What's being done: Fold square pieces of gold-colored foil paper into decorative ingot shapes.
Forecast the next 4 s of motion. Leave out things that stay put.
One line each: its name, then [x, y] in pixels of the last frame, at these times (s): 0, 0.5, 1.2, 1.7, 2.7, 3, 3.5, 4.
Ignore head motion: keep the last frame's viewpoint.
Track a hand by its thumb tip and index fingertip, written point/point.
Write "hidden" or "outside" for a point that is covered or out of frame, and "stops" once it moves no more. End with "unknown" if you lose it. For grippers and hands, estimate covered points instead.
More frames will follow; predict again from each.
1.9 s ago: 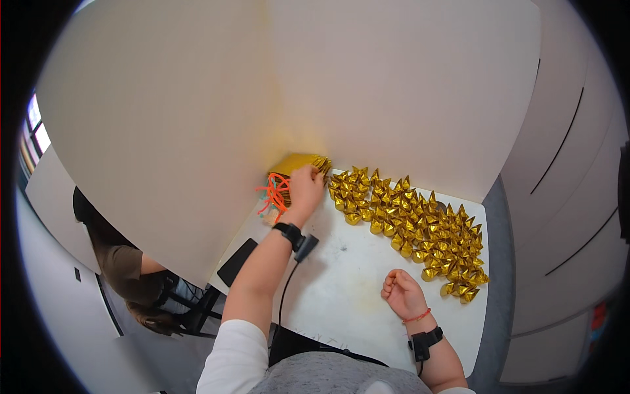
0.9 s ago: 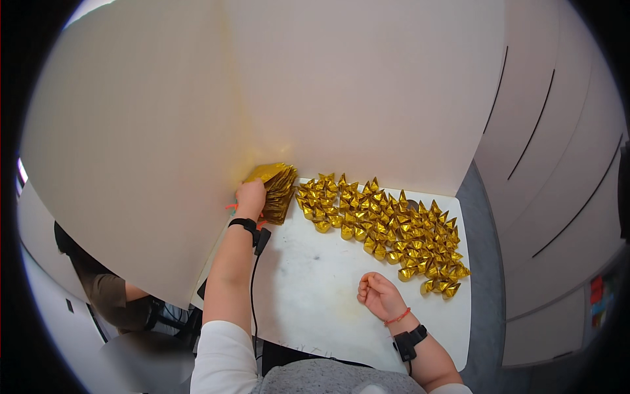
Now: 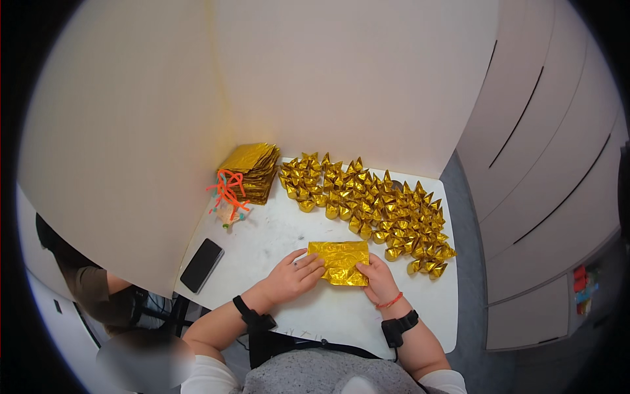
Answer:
left hand: [314, 281]/[322, 268] [321, 251]/[321, 254] [315, 273]/[319, 268] [321, 269]/[317, 264] [330, 276]/[336, 272] [333, 280]/[336, 273] [333, 279]/[332, 274] [337, 284]/[341, 278]
right hand: [358, 263]/[350, 253] [362, 262]/[359, 252] [361, 282]/[360, 279] [357, 270]/[362, 263] [354, 286]/[353, 278] [359, 285]/[352, 276] [358, 280]/[353, 271] [352, 277]/[355, 276]

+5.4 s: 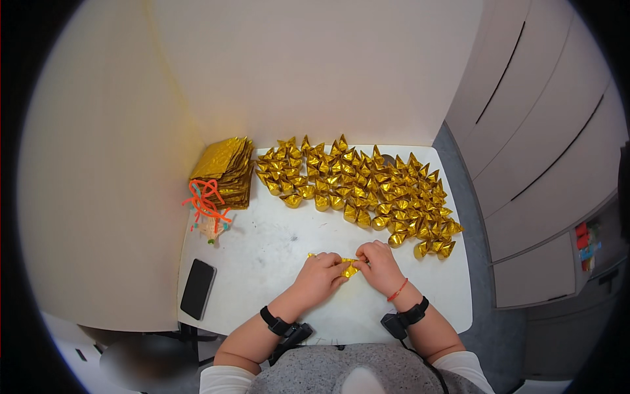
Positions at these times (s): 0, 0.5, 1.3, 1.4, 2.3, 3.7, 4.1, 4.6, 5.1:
left hand: [346, 279]/[350, 266] [344, 282]/[348, 263] [341, 283]/[347, 262] [338, 282]/[346, 263] [326, 270]/[330, 269] [337, 279]/[345, 268] [338, 285]/[344, 271] [336, 287]/[343, 268] [343, 282]/[349, 266]
right hand: [355, 265]/[360, 256] [358, 265]/[364, 256] [366, 262]/[365, 263] [362, 269]/[360, 268] [352, 267]/[353, 254] [368, 276]/[358, 272] [355, 277]/[357, 273] [351, 269]/[357, 262] [351, 269]/[360, 261]

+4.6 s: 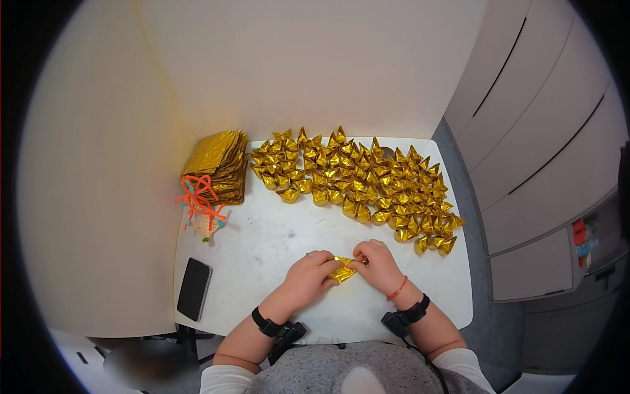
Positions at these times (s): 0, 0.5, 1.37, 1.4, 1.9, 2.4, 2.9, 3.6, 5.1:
left hand: [335, 284]/[343, 265] [343, 279]/[348, 262] [339, 276]/[339, 258] [336, 275]/[336, 257] [329, 275]/[329, 264] [336, 281]/[341, 275] [337, 280]/[339, 273] [333, 271]/[333, 266] [336, 254]/[332, 253]
right hand: [350, 265]/[357, 258] [351, 265]/[360, 257] [345, 271]/[347, 268] [345, 272]/[347, 268] [343, 273]/[348, 260] [355, 272]/[356, 270] [346, 279]/[350, 275] [349, 269]/[355, 269] [346, 264]/[348, 257]

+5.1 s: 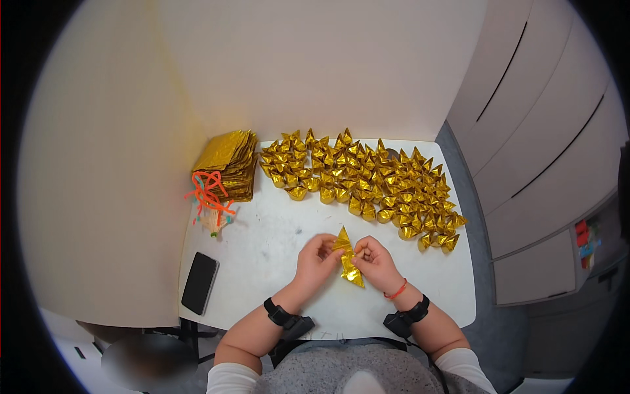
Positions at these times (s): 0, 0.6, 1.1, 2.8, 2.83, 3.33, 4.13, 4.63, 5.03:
gold foil paper sheet: [348, 259] [348, 271] [348, 269] [345, 265] [345, 265] [344, 259] [344, 251] [360, 241] [354, 247]
left hand: [342, 250]/[339, 250] [346, 275]/[348, 263] [344, 279]/[349, 268] [345, 280]/[349, 258] [344, 281]/[348, 258] [342, 276]/[345, 239] [347, 270]/[347, 232] [347, 255]/[348, 249] [341, 252]/[340, 253]
right hand: [352, 260]/[354, 254] [361, 277]/[354, 272] [362, 280]/[361, 278] [349, 261]/[360, 259] [349, 260]/[360, 259] [347, 250]/[359, 253] [347, 262]/[354, 259] [353, 247]/[352, 241] [359, 248]/[363, 235]

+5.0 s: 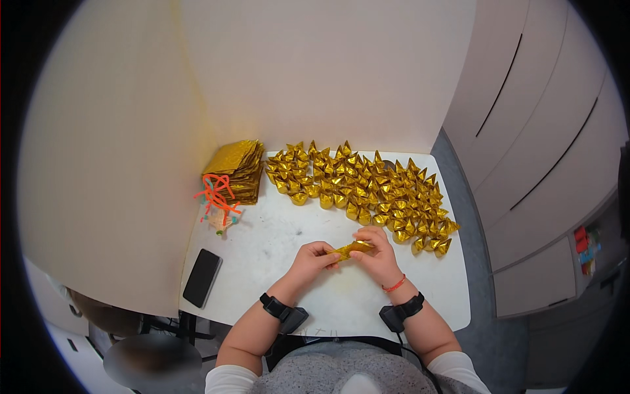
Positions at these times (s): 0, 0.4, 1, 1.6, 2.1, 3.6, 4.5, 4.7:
gold foil paper sheet: [350, 250] [343, 253] [350, 254] [351, 249] [344, 270] [341, 273] stops
left hand: [337, 255]/[337, 256] [333, 249]/[331, 252] [345, 264]/[343, 259] [340, 258]/[342, 259] [336, 265]/[338, 259] [333, 283]/[342, 265] [335, 284]/[338, 256] [337, 272]/[334, 258]
right hand: [354, 250]/[359, 239] [354, 264]/[350, 260] [350, 255]/[353, 243] [346, 258]/[343, 253] [351, 273]/[351, 272] [347, 276]/[349, 270] [347, 275]/[357, 263] [346, 272]/[355, 262]

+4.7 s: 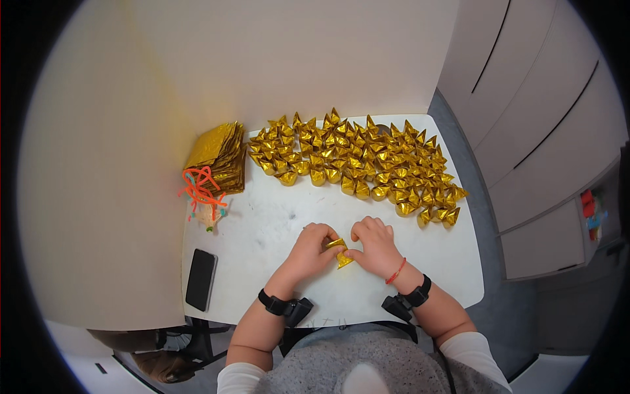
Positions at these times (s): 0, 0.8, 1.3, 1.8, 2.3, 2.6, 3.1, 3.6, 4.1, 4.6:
gold foil paper sheet: [341, 253] [348, 245] [342, 243] [340, 245] [339, 246] [344, 243] [341, 236] [337, 238] [338, 239] [345, 247]
left hand: [338, 253]/[333, 239] [340, 240]/[339, 224] [336, 233]/[343, 238] [335, 235]/[340, 241] [338, 235]/[342, 241] [339, 236]/[346, 240] [342, 239]/[345, 237] [341, 241]/[342, 237] [343, 244]/[344, 237] [335, 239]/[344, 240]
right hand: [348, 253]/[357, 241] [351, 231]/[355, 238] [351, 236]/[349, 233] [351, 242]/[353, 243] [349, 242]/[352, 242] [348, 240]/[350, 228] [351, 235]/[354, 237] [352, 238]/[350, 233] [352, 241]/[350, 237] [347, 247]/[346, 245]

